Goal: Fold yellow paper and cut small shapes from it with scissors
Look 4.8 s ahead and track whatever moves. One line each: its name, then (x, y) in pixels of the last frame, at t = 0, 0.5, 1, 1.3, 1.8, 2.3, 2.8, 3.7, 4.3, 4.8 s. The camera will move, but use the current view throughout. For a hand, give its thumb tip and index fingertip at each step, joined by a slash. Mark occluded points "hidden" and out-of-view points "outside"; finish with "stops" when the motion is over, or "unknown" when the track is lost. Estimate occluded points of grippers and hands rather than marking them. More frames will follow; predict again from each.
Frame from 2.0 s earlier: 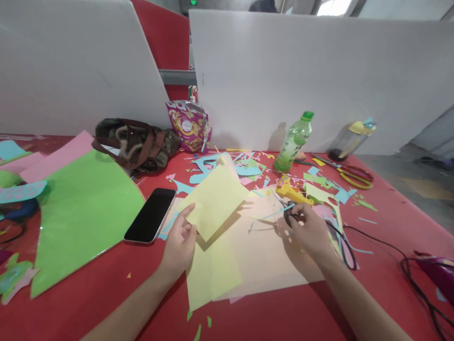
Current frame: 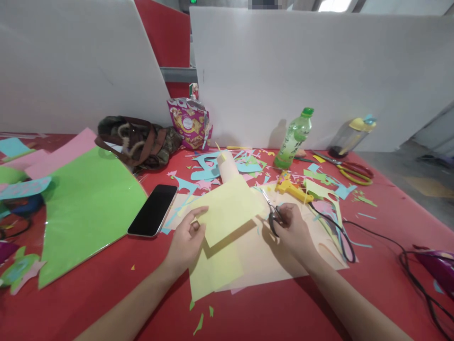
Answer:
yellow paper sheet: (227, 210) (236, 216) (243, 229) (239, 246) (236, 246) (238, 242) (237, 239) stops
black-handled scissors: (273, 211) (277, 216) (276, 221) stops
left hand: (206, 223)/(207, 209) (211, 229)/(214, 215) (216, 237)/(222, 223) (224, 244)/(234, 232) (233, 239)/(234, 235) (232, 236)/(227, 224) (230, 234)/(228, 240) (229, 237)/(232, 238) (228, 231)/(225, 242) (229, 231)/(227, 244)
right hand: (270, 218)/(278, 211) (279, 222)/(273, 214) (260, 238)/(260, 207) (246, 259)/(236, 229) (244, 254)/(240, 223) (247, 243)/(239, 226) (246, 248)/(240, 227) (244, 242)/(237, 230) stops

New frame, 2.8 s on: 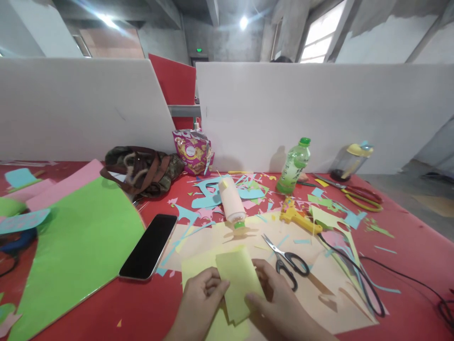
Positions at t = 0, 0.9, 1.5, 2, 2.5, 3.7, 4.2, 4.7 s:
yellow paper sheet: (240, 284) (239, 280) (239, 281) (240, 283) (241, 285) (242, 294) stops
left hand: (232, 279)/(230, 285) (231, 281)/(234, 283) (230, 274)/(226, 289) (231, 275)/(229, 291) (232, 276)/(229, 297) (229, 284)/(225, 306) (231, 289)/(226, 309) (231, 291)/(228, 307)
right hand: (251, 296)/(243, 267) (249, 288)/(240, 272) (249, 286)/(239, 275) (249, 288)/(239, 275) (248, 290)/(240, 279) (243, 289)/(238, 275) (245, 291)/(240, 282) (245, 289)/(240, 282)

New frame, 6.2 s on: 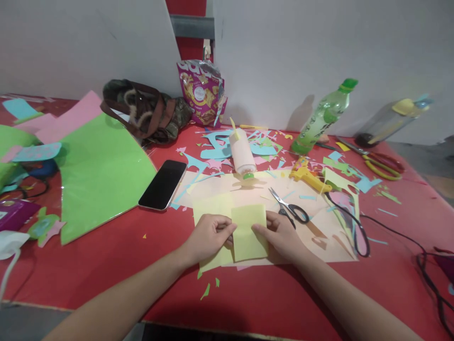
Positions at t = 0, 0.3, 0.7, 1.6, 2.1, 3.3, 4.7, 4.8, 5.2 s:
yellow paper sheet: (249, 232) (249, 234) (246, 229) (252, 238) (253, 242) (253, 238) (250, 248) stops
left hand: (239, 225)/(232, 240) (236, 224)/(230, 240) (233, 221)/(228, 235) (242, 228)/(234, 240) (231, 230)/(229, 236) (234, 222)/(231, 221) (234, 224)/(225, 237) stops
right hand: (252, 224)/(249, 221) (253, 225)/(254, 225) (256, 219)/(261, 224) (257, 221)/(266, 229) (261, 223)/(266, 235) (259, 219)/(263, 226) (259, 220)/(264, 232) (255, 225)/(258, 228) (265, 214)/(263, 229)

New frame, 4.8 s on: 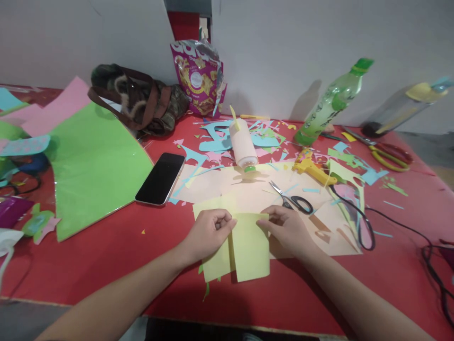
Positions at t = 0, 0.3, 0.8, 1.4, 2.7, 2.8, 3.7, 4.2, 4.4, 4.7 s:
yellow paper sheet: (250, 245) (251, 246) (263, 204) (249, 221) (248, 232) (248, 234) (251, 242) (250, 238) (250, 232) (250, 232)
left hand: (236, 220)/(226, 232) (237, 221)/(226, 231) (228, 204)/(232, 221) (237, 217)/(225, 232) (239, 219)/(234, 229) (239, 220)/(233, 230) (241, 227)/(234, 238) (240, 224)/(233, 234) (238, 219)/(234, 225) (235, 222)/(236, 220)
right hand: (257, 219)/(260, 222) (268, 209)/(265, 223) (268, 217)/(260, 223) (258, 225)/(256, 228) (257, 221)/(259, 225) (256, 224)/(257, 224) (264, 213)/(269, 227) (268, 211)/(268, 209) (264, 216)/(270, 206) (265, 215)/(267, 221)

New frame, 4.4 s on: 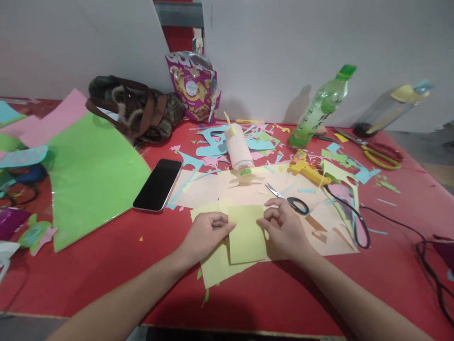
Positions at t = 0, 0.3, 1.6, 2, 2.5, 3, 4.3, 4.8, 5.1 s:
yellow paper sheet: (247, 234) (247, 234) (245, 233) (246, 235) (246, 234) (249, 233) (238, 231) (240, 225) (239, 222)
left hand: (235, 222)/(231, 228) (232, 225)/(234, 223) (247, 250)/(251, 226) (247, 250)/(250, 226) (247, 249)/(249, 227) (247, 250)/(249, 228) (221, 220)/(223, 205) (228, 215)/(223, 205) (229, 213)/(220, 204)
right hand: (260, 218)/(266, 208) (261, 217)/(264, 223) (253, 223)/(254, 209) (256, 225)/(256, 215) (267, 243)/(265, 239) (272, 265)/(276, 267) (244, 251)/(241, 233) (254, 229)/(249, 219) (250, 242)/(242, 227)

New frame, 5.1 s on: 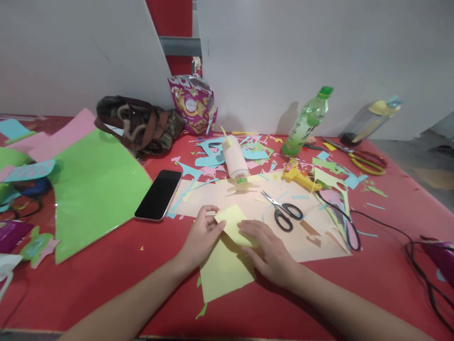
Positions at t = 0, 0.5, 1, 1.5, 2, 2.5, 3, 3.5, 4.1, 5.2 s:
yellow paper sheet: (236, 227) (235, 236) (242, 228) (241, 234) (243, 233) (243, 234) (243, 235) (244, 235) (243, 236) (244, 228)
left hand: (226, 219)/(218, 211) (236, 235)/(221, 219) (217, 211)/(215, 215) (228, 232)/(232, 219) (231, 230)/(234, 214) (233, 228)/(233, 213) (235, 230)/(231, 213) (236, 230)/(232, 213) (235, 230)/(231, 213) (240, 239)/(234, 210)
right hand: (247, 247)/(239, 233) (247, 254)/(240, 230) (270, 216)/(271, 201) (262, 224)/(260, 205) (257, 206)/(256, 198) (253, 206)/(252, 202) (253, 209)/(251, 204) (255, 207)/(252, 201) (256, 212)/(252, 204) (260, 207)/(255, 200)

